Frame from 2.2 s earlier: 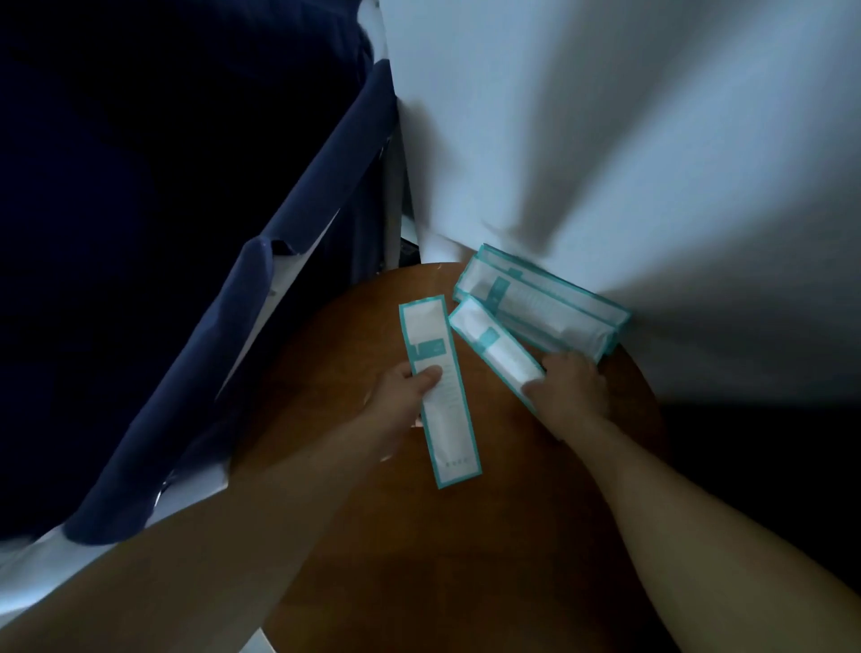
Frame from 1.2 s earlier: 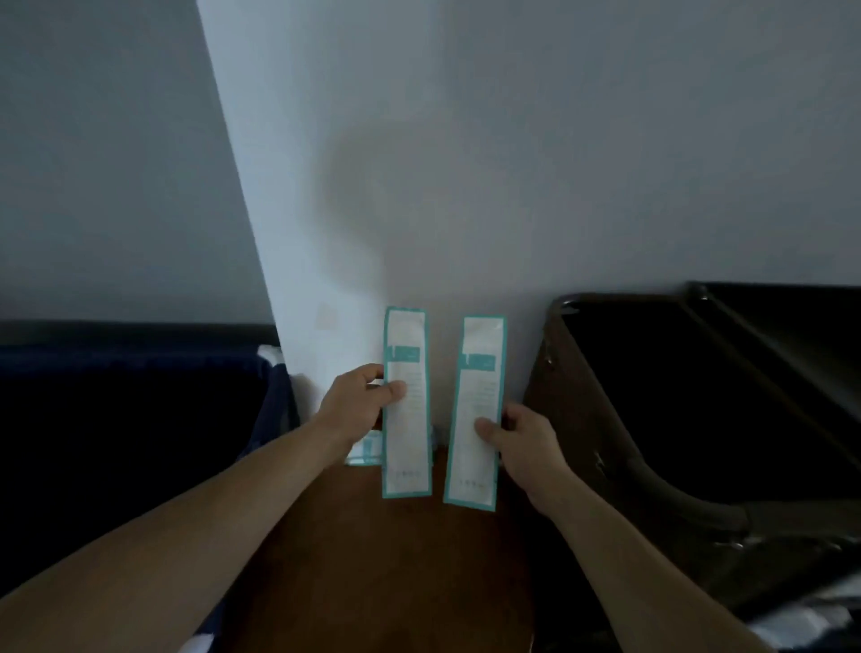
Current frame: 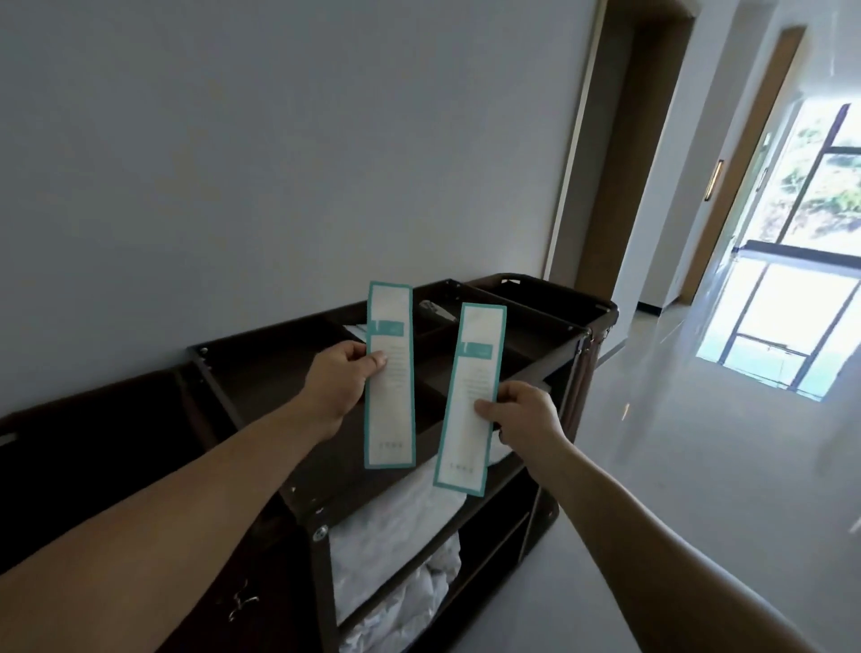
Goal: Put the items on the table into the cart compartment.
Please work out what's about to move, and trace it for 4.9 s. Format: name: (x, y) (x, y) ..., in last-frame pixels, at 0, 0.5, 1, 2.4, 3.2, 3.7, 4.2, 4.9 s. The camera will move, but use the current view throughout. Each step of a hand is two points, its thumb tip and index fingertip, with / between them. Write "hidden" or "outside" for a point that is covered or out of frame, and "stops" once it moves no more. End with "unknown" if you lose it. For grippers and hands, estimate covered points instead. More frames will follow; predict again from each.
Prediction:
flat white packet with teal border: (390, 376) (378, 333) (370, 341) (443, 382) stops
flat white packet with teal border: (471, 399) (454, 316) (436, 382) (437, 393) (437, 393) hidden hidden hidden
left hand: (383, 357)/(383, 362) (372, 325)/(367, 321) (369, 332)/(366, 328) (395, 324)/(394, 322) (313, 376)/(295, 376) outside unknown
right hand: (476, 406)/(480, 404) (458, 322)/(462, 322) (439, 392)/(448, 388) (454, 390)/(462, 389) (381, 375)/(369, 357) outside outside outside

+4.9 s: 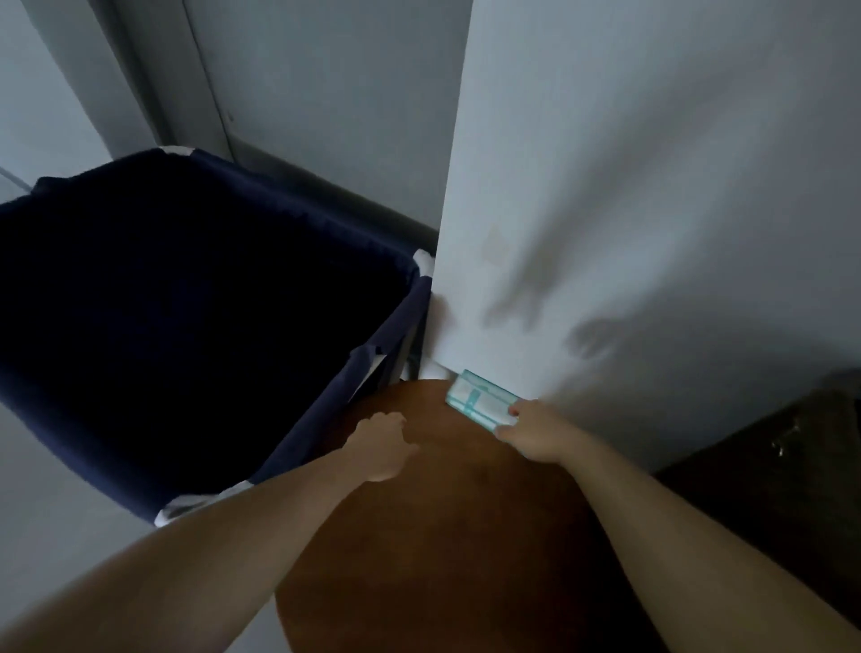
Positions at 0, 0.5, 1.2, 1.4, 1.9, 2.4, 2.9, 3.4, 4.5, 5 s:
puffy white packet with teal border: (482, 405) (482, 405) (457, 424) (452, 432) (437, 438) (440, 411) (570, 410) hidden hidden hidden
puffy white packet with teal border: hidden hidden (496, 412) (496, 412) (480, 437) (500, 433) (692, 507) hidden hidden hidden
left hand: (419, 442)/(405, 421) (456, 448)/(445, 439) (470, 414)/(461, 429) (451, 423)/(449, 425) (437, 425)/(437, 424) (440, 407)/(443, 403) (591, 405)/(570, 422) unknown
right hand: (495, 427)/(511, 414) (506, 431)/(519, 422) (468, 438)/(475, 439) (467, 430)/(470, 441) (483, 442)/(492, 441) (487, 436)/(494, 429) (663, 489)/(674, 488) unknown

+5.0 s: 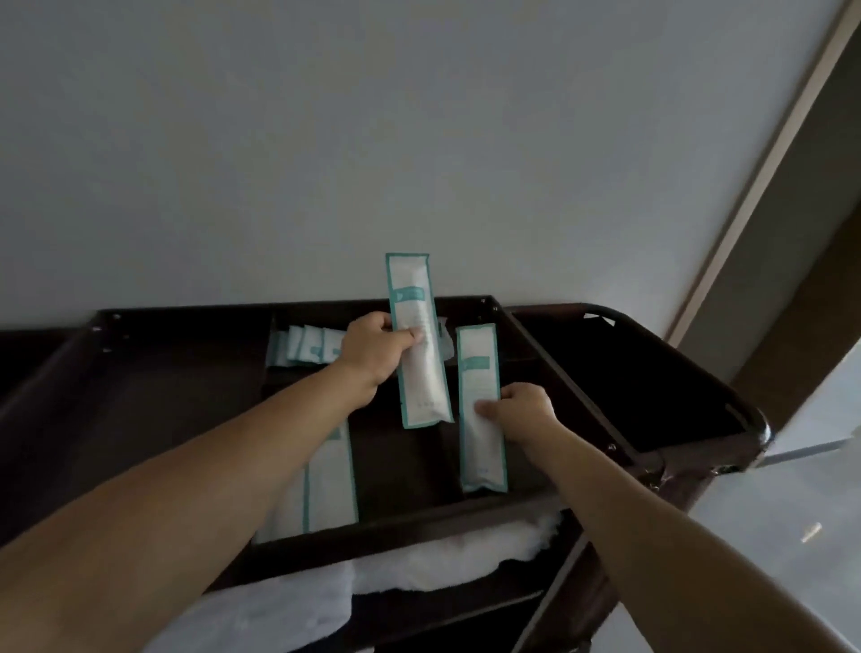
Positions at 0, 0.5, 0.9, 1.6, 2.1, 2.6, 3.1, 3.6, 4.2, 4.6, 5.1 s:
puffy white packet with teal border: (418, 341) (412, 351) (434, 355) (490, 437) (491, 438) (493, 472) hidden hidden hidden hidden hidden
puffy white packet with teal border: (480, 408) (456, 443) (457, 450) (457, 450) (457, 450) (457, 450) hidden hidden hidden hidden hidden
left hand: (421, 330)/(410, 326) (400, 340)/(391, 338) (415, 336)/(416, 348) (419, 348)/(423, 348) (403, 368)/(399, 362) (304, 405)/(289, 391) outside outside outside outside outside
right hand: (475, 408)/(487, 409) (448, 452)/(467, 451) (454, 383)/(463, 397) (480, 450)/(499, 457) (474, 460)/(494, 432) (395, 403)/(415, 396) outside outside outside outside outside

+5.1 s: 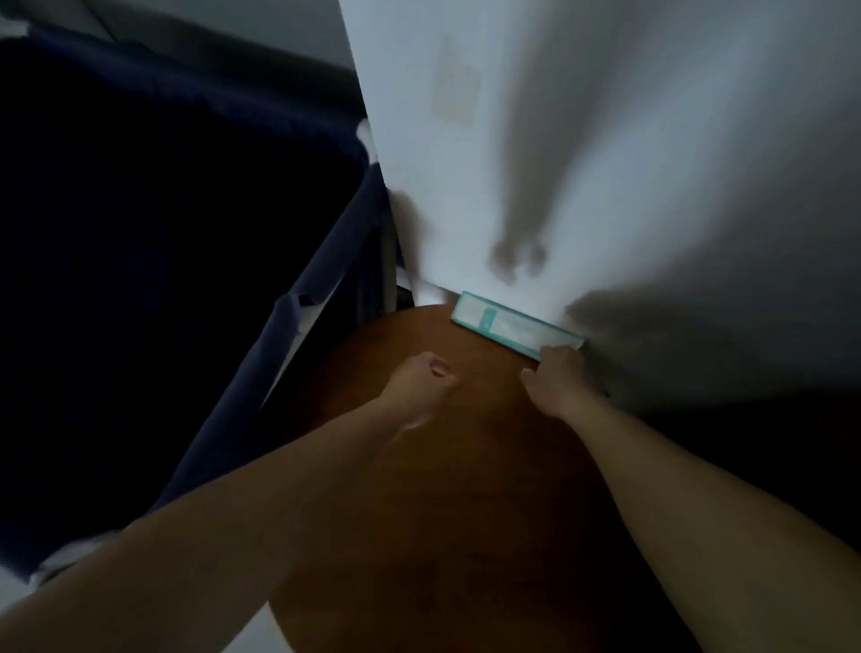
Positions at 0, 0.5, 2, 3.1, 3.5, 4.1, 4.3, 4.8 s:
puffy white packet with teal border: (515, 330) (488, 343) (402, 375) hidden hidden hidden hidden hidden
left hand: (458, 375)/(451, 368) (462, 374)/(459, 373) (411, 374)/(408, 361) unknown
right hand: (522, 365)/(543, 357) (506, 389)/(520, 371) (462, 423)/(469, 413) unknown

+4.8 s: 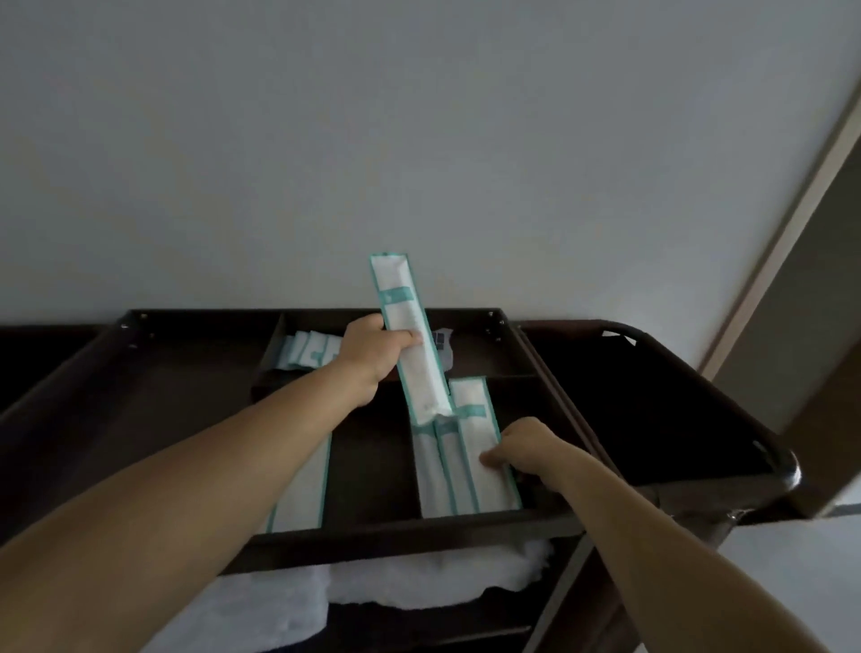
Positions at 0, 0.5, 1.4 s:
puffy white packet with teal border: (410, 339) (426, 357) (499, 447)
left hand: (421, 338)/(416, 330) (434, 355)/(431, 345) (448, 365)/(449, 369)
right hand: (479, 462)/(499, 457) (482, 472)/(504, 453) (505, 461)/(520, 464)

